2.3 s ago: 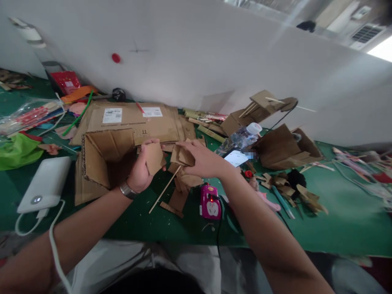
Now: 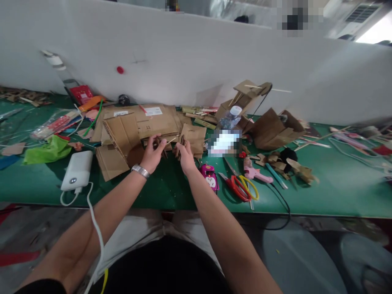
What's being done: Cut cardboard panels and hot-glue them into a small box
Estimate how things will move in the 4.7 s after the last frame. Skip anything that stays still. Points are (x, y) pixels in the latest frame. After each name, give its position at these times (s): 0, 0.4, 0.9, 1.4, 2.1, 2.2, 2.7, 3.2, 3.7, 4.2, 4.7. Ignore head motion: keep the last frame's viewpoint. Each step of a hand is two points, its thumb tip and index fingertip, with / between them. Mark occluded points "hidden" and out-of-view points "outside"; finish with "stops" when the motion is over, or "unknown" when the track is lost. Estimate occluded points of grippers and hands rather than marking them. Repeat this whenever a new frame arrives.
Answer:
small stack of cardboard squares: (158, 145) (161, 168) (164, 183) (167, 184) (155, 176) (153, 178) (158, 177) (164, 174) (163, 178) stops
thick stack of cardboard squares: (181, 145) (178, 171) (172, 185) (174, 185) (181, 177) (179, 178) (171, 173) (187, 188) (182, 181) (183, 177) (183, 176)
thin wooden stick: (170, 140) (164, 147) stops
left hand: (166, 139)/(162, 136) (169, 179)/(162, 152) (170, 203)/(169, 165) (177, 204)/(177, 168) (162, 179)/(160, 164) (160, 179)/(158, 166) (166, 180)/(164, 165) (160, 177)/(159, 178) (156, 183)/(159, 184) stops
right hand: (177, 143)/(179, 140) (169, 178)/(176, 156) (161, 209)/(167, 169) (163, 205)/(170, 168) (174, 189)/(178, 165) (175, 190)/(174, 168) (172, 185)/(165, 172) (181, 180)/(184, 174) (175, 183)/(178, 171) (180, 178)/(177, 169) (172, 172)/(176, 168)

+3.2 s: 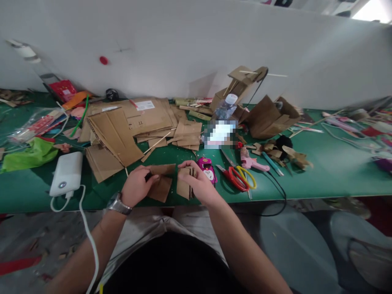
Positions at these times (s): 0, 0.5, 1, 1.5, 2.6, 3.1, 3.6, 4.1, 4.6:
thick stack of cardboard squares: (185, 183) (179, 176) (180, 172) (180, 171) (179, 176) (179, 176) (181, 183) (177, 170) (179, 168)
left hand: (157, 174)/(156, 175) (153, 180)/(156, 180) (154, 180)/(155, 181) (154, 180)/(154, 181) (154, 180)/(155, 180) (152, 179)/(151, 181) (153, 180)/(151, 183) (152, 177)/(149, 178) (152, 184)/(143, 158)
right hand: (178, 175)/(181, 168) (172, 179)/(174, 166) (177, 173)/(173, 164) (168, 168)/(172, 164) (174, 185)/(172, 167) (179, 181)/(174, 163) (180, 192)/(175, 168) (174, 178)/(170, 160) (180, 168)/(180, 151)

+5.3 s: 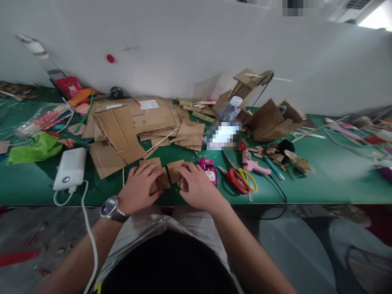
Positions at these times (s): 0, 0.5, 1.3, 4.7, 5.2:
thick stack of cardboard squares: (176, 171) (187, 181) (185, 183) (185, 179) (183, 179)
square cardboard base panel: (162, 182) (162, 182) (172, 185) (167, 185) (167, 185)
left hand: (160, 189)/(164, 172) (155, 173)/(159, 163) (177, 196)/(176, 174) unknown
right hand: (185, 188)/(173, 173) (176, 188)/(178, 173) (171, 202)/(182, 178) (177, 186)/(180, 173) (174, 188)/(177, 171)

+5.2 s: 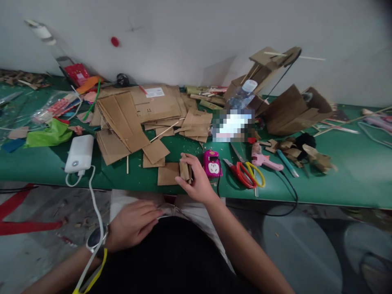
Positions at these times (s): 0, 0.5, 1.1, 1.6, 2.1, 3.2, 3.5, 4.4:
thick stack of cardboard squares: (186, 170) (189, 168) (187, 172) (179, 175) (185, 175) (184, 175) (188, 175) (192, 173)
square cardboard side panel: hidden hidden hidden (173, 174) (159, 169) (157, 176) (158, 177) (148, 170)
left hand: (154, 217)/(164, 212) (180, 181)/(180, 167) (190, 187)/(186, 159) (182, 190)/(176, 160) (165, 183)/(165, 157) (161, 191)/(162, 164) (160, 190)/(163, 162) (158, 186)/(152, 153)
right hand: (176, 177)/(180, 161) (180, 175)/(188, 157) (177, 193)/(184, 160) (169, 196)/(177, 165) (175, 187)/(178, 164) (177, 194)/(180, 154) (180, 193)/(190, 151) (178, 188)/(203, 147)

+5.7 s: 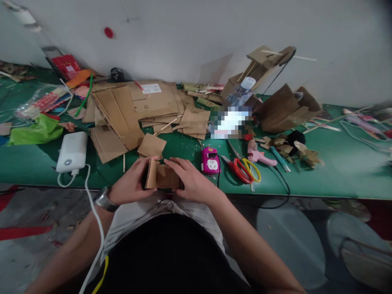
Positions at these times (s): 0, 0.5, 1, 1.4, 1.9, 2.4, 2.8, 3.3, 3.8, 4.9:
thick stack of cardboard squares: (173, 175) (191, 173) (179, 177) (176, 175) (181, 176) (178, 177) (177, 178) (183, 176) (180, 173) (174, 178)
square cardboard side panel: (151, 173) (152, 173) (156, 173) (165, 172) (151, 161) (151, 165) (149, 169) (153, 164) (155, 157) (146, 177)
left hand: (157, 187)/(158, 158) (156, 188)/(158, 159) (156, 187)/(164, 159) (157, 186)/(164, 161) (154, 169)/(153, 168) (154, 171)/(149, 175) (151, 172)/(145, 180) (154, 169)/(152, 171) (161, 171)/(145, 145) (142, 187)/(139, 159)
right hand: (175, 189)/(163, 160) (194, 186)/(190, 152) (179, 191)/(176, 159) (172, 193)/(178, 159) (175, 190)/(183, 158) (172, 193)/(180, 160) (170, 193)/(180, 161) (181, 192)/(183, 158) (176, 187)/(181, 153) (180, 191)/(165, 170)

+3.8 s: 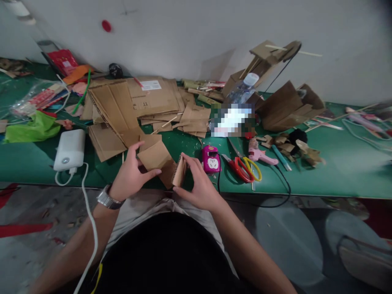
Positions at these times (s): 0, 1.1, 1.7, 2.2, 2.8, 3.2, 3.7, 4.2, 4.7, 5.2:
thick stack of cardboard squares: (180, 171) (174, 177) (187, 160) stops
square cardboard side panel: (154, 156) (145, 176) (173, 165) (158, 170) (144, 171) (147, 170) stops
left hand: (160, 170)/(144, 144) (141, 186)/(138, 158) (155, 186)/(155, 156) (158, 185)/(155, 153) (154, 187)/(152, 160) (152, 186)/(154, 160) (151, 187)/(151, 161) (153, 187)/(154, 167) stops
right hand: (175, 186)/(181, 152) (179, 190)/(164, 169) (169, 185)/(171, 148) (149, 190)/(152, 154) (165, 189)/(161, 170) (161, 189)/(161, 171) stops

